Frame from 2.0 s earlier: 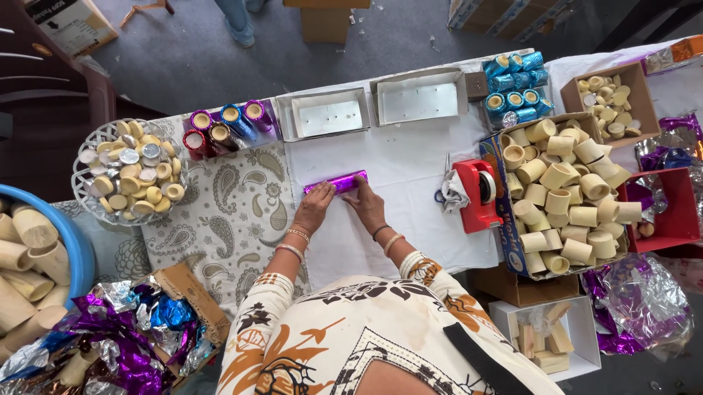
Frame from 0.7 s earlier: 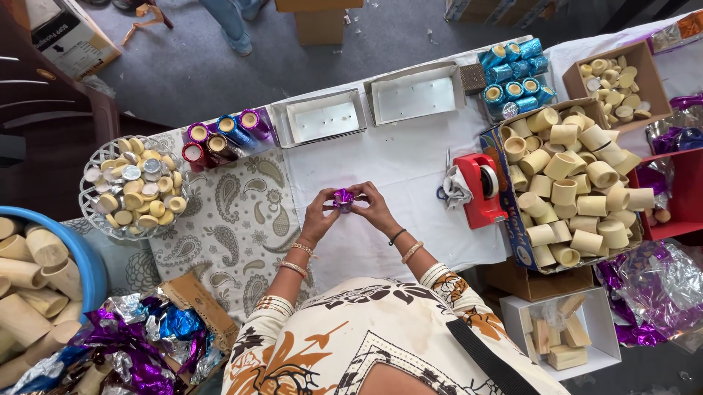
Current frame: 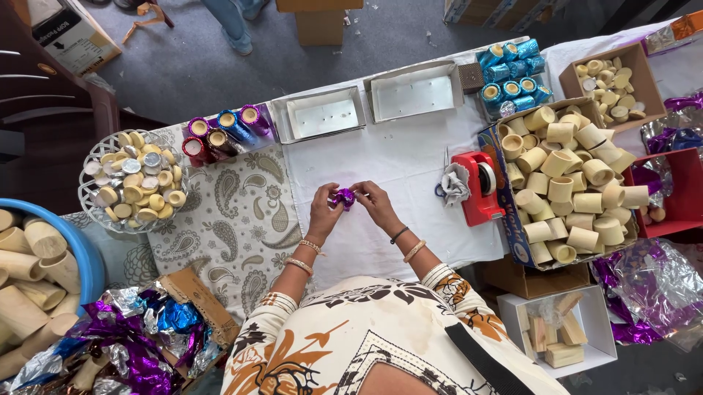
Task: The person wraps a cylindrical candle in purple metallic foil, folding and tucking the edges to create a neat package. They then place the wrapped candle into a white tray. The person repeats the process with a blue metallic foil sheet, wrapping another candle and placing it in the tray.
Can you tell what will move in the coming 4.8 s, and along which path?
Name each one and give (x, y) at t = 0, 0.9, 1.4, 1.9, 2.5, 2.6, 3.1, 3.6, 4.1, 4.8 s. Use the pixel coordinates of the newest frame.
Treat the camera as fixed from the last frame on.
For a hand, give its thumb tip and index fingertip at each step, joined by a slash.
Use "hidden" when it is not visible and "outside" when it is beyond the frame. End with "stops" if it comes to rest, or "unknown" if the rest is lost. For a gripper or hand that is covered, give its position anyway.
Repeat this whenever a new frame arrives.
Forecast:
left hand: (342, 202)/(337, 185) (344, 197)/(342, 191) (343, 201)/(337, 188) (344, 202)/(344, 195) (342, 202)/(341, 193) (342, 204)/(343, 194) (341, 221)/(346, 207) (338, 216)/(333, 195) (341, 220)/(342, 195) (343, 219)/(347, 197)
right hand: (357, 194)/(352, 189) (351, 200)/(350, 195) (346, 198)/(345, 183) (346, 197)/(346, 188) (345, 196)/(345, 191) (348, 197)/(342, 186) (346, 198)/(346, 196) (342, 196)/(344, 186) (383, 189)/(382, 186) (501, 213)/(504, 209)

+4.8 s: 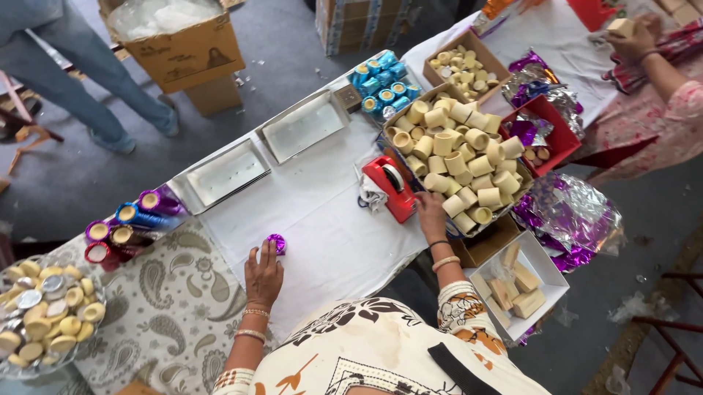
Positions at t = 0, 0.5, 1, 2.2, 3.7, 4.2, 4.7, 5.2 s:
purple foil-wrapped cylindrical candle: (276, 245) (277, 245) (275, 246) (268, 251) (270, 247) (268, 245) (269, 238) (263, 238)
left hand: (278, 263)/(272, 240) (275, 264)/(272, 241) (272, 266)/(271, 241) (273, 271)/(268, 246) (275, 269)/(264, 245) (274, 254)/(257, 233) (257, 251)/(245, 241) (270, 249)/(258, 226)
right hand: (416, 200)/(417, 195) (409, 201)/(414, 198) (416, 206)/(419, 202) (269, 243)/(271, 239) (273, 244)/(273, 235) (275, 238)/(274, 230) (287, 237)/(276, 240) (269, 249)/(262, 226)

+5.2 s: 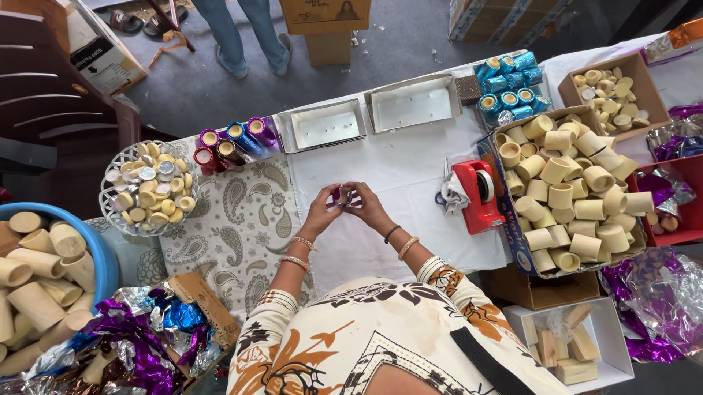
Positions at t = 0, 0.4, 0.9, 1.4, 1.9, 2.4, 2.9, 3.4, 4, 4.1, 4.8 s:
left hand: (344, 209)/(341, 183) (339, 198)/(337, 183) (331, 201)/(343, 188) (332, 192)/(344, 180) (332, 191)/(346, 184) (340, 188)/(339, 186) (337, 196)/(339, 196) (341, 196)/(344, 195) (331, 196)/(333, 182) (332, 202)/(337, 182) (343, 196)/(340, 184)
right hand: (343, 209)/(345, 185) (351, 204)/(343, 188) (350, 210)/(349, 192) (350, 207)/(345, 197) (348, 201)/(345, 195) (345, 206)/(345, 201) (345, 207)/(342, 202) (346, 204)/(342, 199) (345, 199)/(340, 192) (344, 196)/(339, 187) (345, 191)/(344, 186)

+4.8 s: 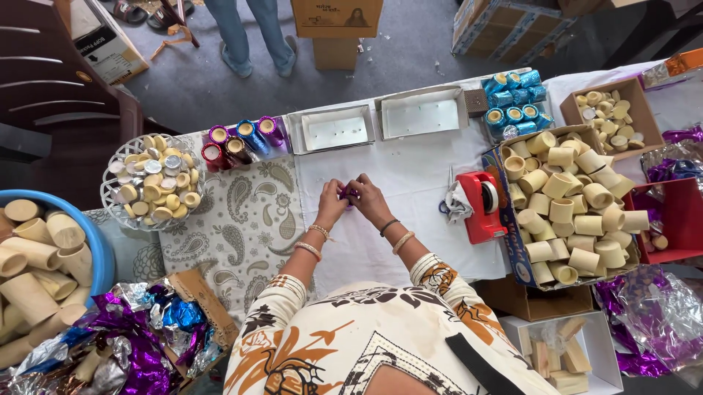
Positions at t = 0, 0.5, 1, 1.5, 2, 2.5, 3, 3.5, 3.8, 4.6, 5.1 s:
left hand: (345, 199)/(343, 187) (346, 198)/(344, 187) (342, 212)/(342, 203) (343, 213)/(348, 206) (343, 213)/(348, 206) (346, 212)/(348, 205) (342, 211)/(350, 205) stops
right hand: (349, 195)/(349, 190) (355, 209)/(350, 201) (354, 207)/(351, 201) (362, 215)/(353, 199) (354, 208)/(353, 201) (352, 208)/(351, 201) (360, 195)/(358, 180) (356, 201)/(352, 198) (355, 201)/(353, 198) (353, 192)/(353, 190) (357, 204)/(354, 198)

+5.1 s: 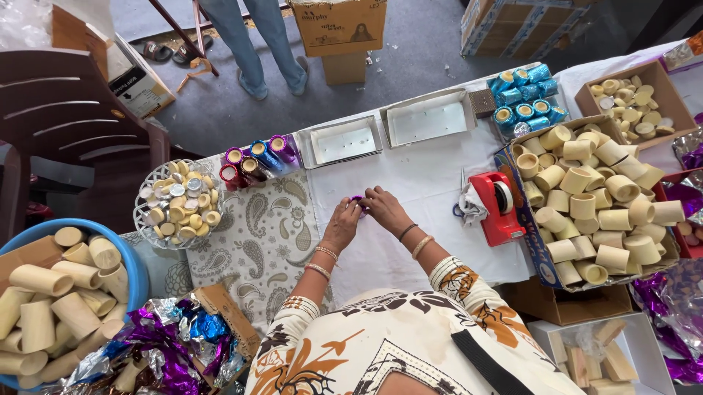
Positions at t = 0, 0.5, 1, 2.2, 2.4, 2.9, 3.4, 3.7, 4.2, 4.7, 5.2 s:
left hand: (352, 215)/(359, 206) (353, 199)/(353, 198) (351, 198)/(349, 196) (343, 210)/(348, 209) (343, 211)/(348, 210) (344, 213)/(350, 203) (352, 198)/(349, 194) (351, 200)/(349, 197) (344, 198)/(342, 192) (350, 217)/(351, 210) (345, 216)/(349, 209)
right hand: (363, 209)/(360, 204) (365, 210)/(361, 205) (363, 211)/(360, 206) (360, 210)/(361, 208) (362, 215)/(354, 204) (360, 211)/(355, 205) (355, 198)/(358, 195) (357, 198)/(358, 194) (355, 197)/(362, 190) (362, 210)/(357, 207) (359, 213)/(357, 208)

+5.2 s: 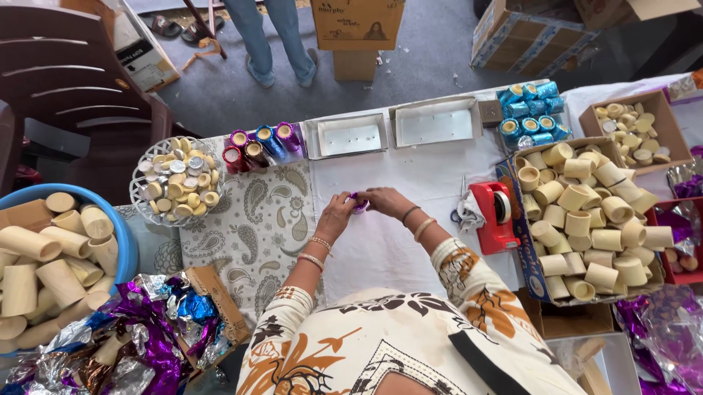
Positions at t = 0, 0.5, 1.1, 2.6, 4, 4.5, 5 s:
purple foil-wrapped cylindrical candle: (359, 203) (360, 199) (370, 204) (370, 204) (370, 204) (378, 200) (377, 201)
left hand: (350, 208)/(354, 202) (354, 211)/(357, 192) (351, 212)/(350, 195) (229, 165)/(229, 161) (379, 205)/(375, 190) (372, 209)/(372, 198) (373, 216)/(375, 196)
right hand: (364, 207)/(362, 201) (367, 199)/(368, 198) (372, 198)/(368, 191) (415, 267)/(420, 256) (412, 260)/(418, 249) (408, 244)/(413, 241) (382, 199)/(383, 193)

